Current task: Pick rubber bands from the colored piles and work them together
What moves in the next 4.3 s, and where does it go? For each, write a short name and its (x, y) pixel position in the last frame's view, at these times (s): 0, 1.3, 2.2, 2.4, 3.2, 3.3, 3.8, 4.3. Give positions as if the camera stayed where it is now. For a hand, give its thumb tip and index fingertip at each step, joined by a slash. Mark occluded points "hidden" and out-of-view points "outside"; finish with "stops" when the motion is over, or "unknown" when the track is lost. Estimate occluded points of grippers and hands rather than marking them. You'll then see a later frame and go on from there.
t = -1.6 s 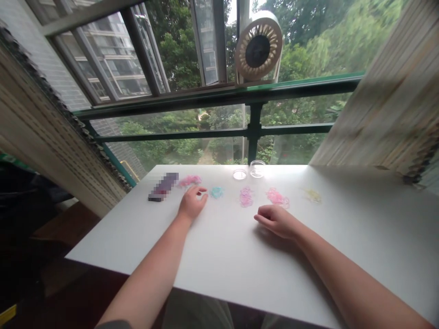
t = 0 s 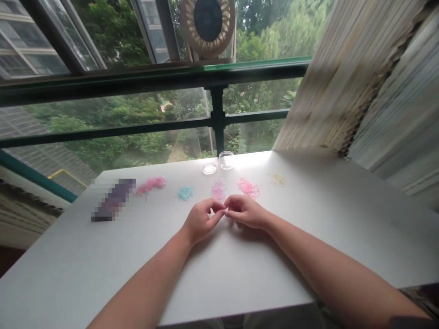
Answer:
pink rubber band: (226, 210) (225, 211) (225, 211) (225, 210) (246, 188) (249, 186) (252, 189) hidden
right hand: (224, 214)/(225, 212) (227, 212)/(230, 216) (227, 214)/(230, 215) (227, 214)/(229, 214) (248, 188)/(247, 191) (252, 186)/(250, 187) (254, 188)/(252, 189) (259, 183)/(253, 181)

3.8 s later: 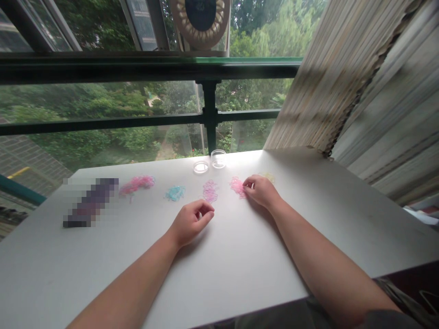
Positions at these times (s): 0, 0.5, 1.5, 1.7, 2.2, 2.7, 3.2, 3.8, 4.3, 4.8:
purple rubber band: hidden hidden hidden hidden hidden hidden (143, 202) (205, 196) (214, 210) (216, 211)
left hand: (213, 214)/(212, 215) (213, 214)/(212, 215) (156, 204)/(157, 204) (140, 211)/(139, 210) (148, 209)/(135, 203) (144, 207)/(136, 201) (141, 203)/(141, 200) (204, 199)/(201, 196) (212, 213)/(210, 210) (213, 214)/(212, 212)
right hand: (246, 187)/(244, 188) (251, 182)/(245, 180) (221, 213)/(222, 218) (221, 214)/(222, 218) (221, 214)/(222, 217) (222, 215)/(222, 217) (223, 215)/(222, 218) (221, 214)/(218, 214) (219, 214)/(218, 212) (221, 215)/(220, 216)

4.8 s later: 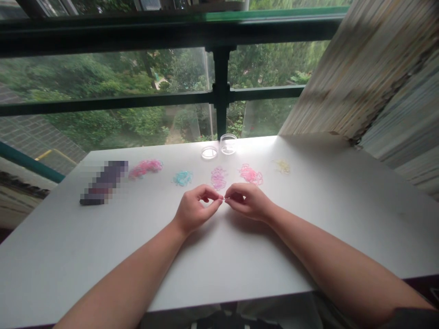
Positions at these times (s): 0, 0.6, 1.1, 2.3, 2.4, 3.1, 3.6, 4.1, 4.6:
purple rubber band: (224, 198) (225, 202) (225, 203) (224, 202) (224, 202) (225, 202) (225, 202) (224, 200) (216, 192)
left hand: (221, 201)/(220, 199) (222, 204)/(223, 203) (222, 205)/(222, 206) (219, 204)/(220, 205) (219, 204)/(220, 205) (222, 204)/(219, 205) (223, 205)/(221, 203) (220, 202)/(220, 202) (213, 194)/(214, 194)

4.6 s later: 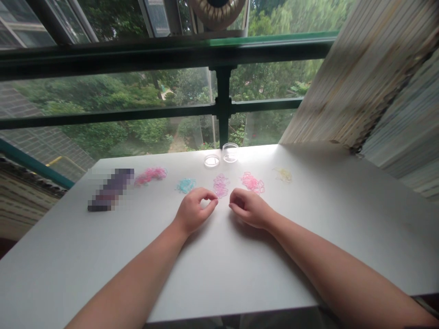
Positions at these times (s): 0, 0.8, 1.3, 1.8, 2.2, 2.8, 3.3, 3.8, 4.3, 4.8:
purple rubber band: (218, 199) (213, 190) hidden hidden hidden hidden hidden hidden hidden hidden
left hand: (215, 201)/(216, 201) (211, 193)/(214, 192) (210, 195)/(216, 188) (209, 200)/(215, 200) (192, 191)/(196, 189) (149, 193)/(148, 188) (154, 190)/(151, 184) (146, 190)/(144, 187) (148, 187)/(146, 186) (153, 188)/(153, 189)

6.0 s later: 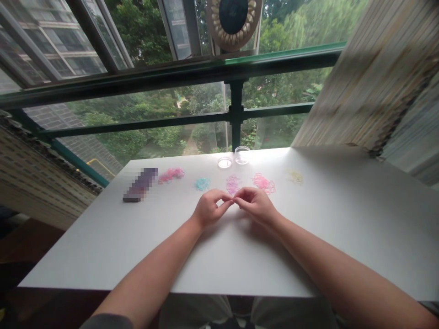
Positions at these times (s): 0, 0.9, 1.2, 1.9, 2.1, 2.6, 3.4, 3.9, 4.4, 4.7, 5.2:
yellow rubber band: (234, 199) (237, 208) (237, 207) (235, 204) (234, 203) (239, 194) (237, 198) (237, 197) (237, 197) (238, 197) (293, 168)
pink rubber band: (232, 200) (207, 190) (182, 184) hidden hidden hidden hidden hidden hidden hidden hidden
left hand: (233, 202)/(233, 203) (204, 191)/(206, 192) (181, 187)/(181, 187) (177, 183)/(180, 179) (214, 196)/(216, 192) (234, 199)/(241, 194) (235, 199)/(236, 201) (232, 198)/(232, 200) stops
right hand: (235, 200)/(236, 202) (239, 210)/(240, 211) (238, 208)/(240, 209) (237, 205)/(236, 207) (236, 204)/(234, 206) (240, 195)/(240, 199) (240, 199)/(237, 202) (240, 199)/(240, 198) (242, 199)/(241, 201) (241, 200)/(241, 201) (297, 170)/(293, 171)

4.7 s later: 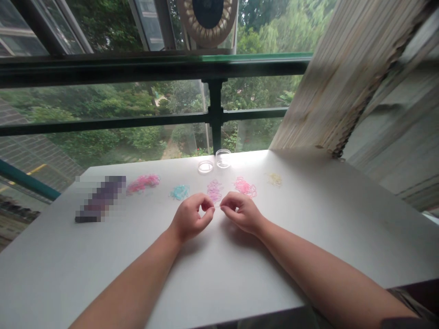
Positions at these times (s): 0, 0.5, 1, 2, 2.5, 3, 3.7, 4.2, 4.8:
yellow rubber band: (219, 207) (272, 171) (278, 176) hidden hidden hidden hidden hidden hidden
small pastel rubber band: hidden hidden hidden hidden hidden hidden (150, 195) (169, 193) (214, 206)
left hand: (211, 209)/(212, 212) (210, 207)/(211, 209) (210, 205)/(209, 207) (209, 205)/(209, 207) (215, 212)/(208, 221) (182, 202)/(179, 208) (149, 198)/(151, 199) (168, 193)/(171, 193) (214, 209)/(212, 206)
right hand: (223, 209)/(223, 211) (276, 173)/(272, 174) (281, 177)/(277, 177) (287, 170)/(280, 168) (231, 215)/(243, 219) (240, 220)/(247, 217) (236, 217)/(246, 215) (230, 213)/(240, 215) (223, 219)/(219, 214)

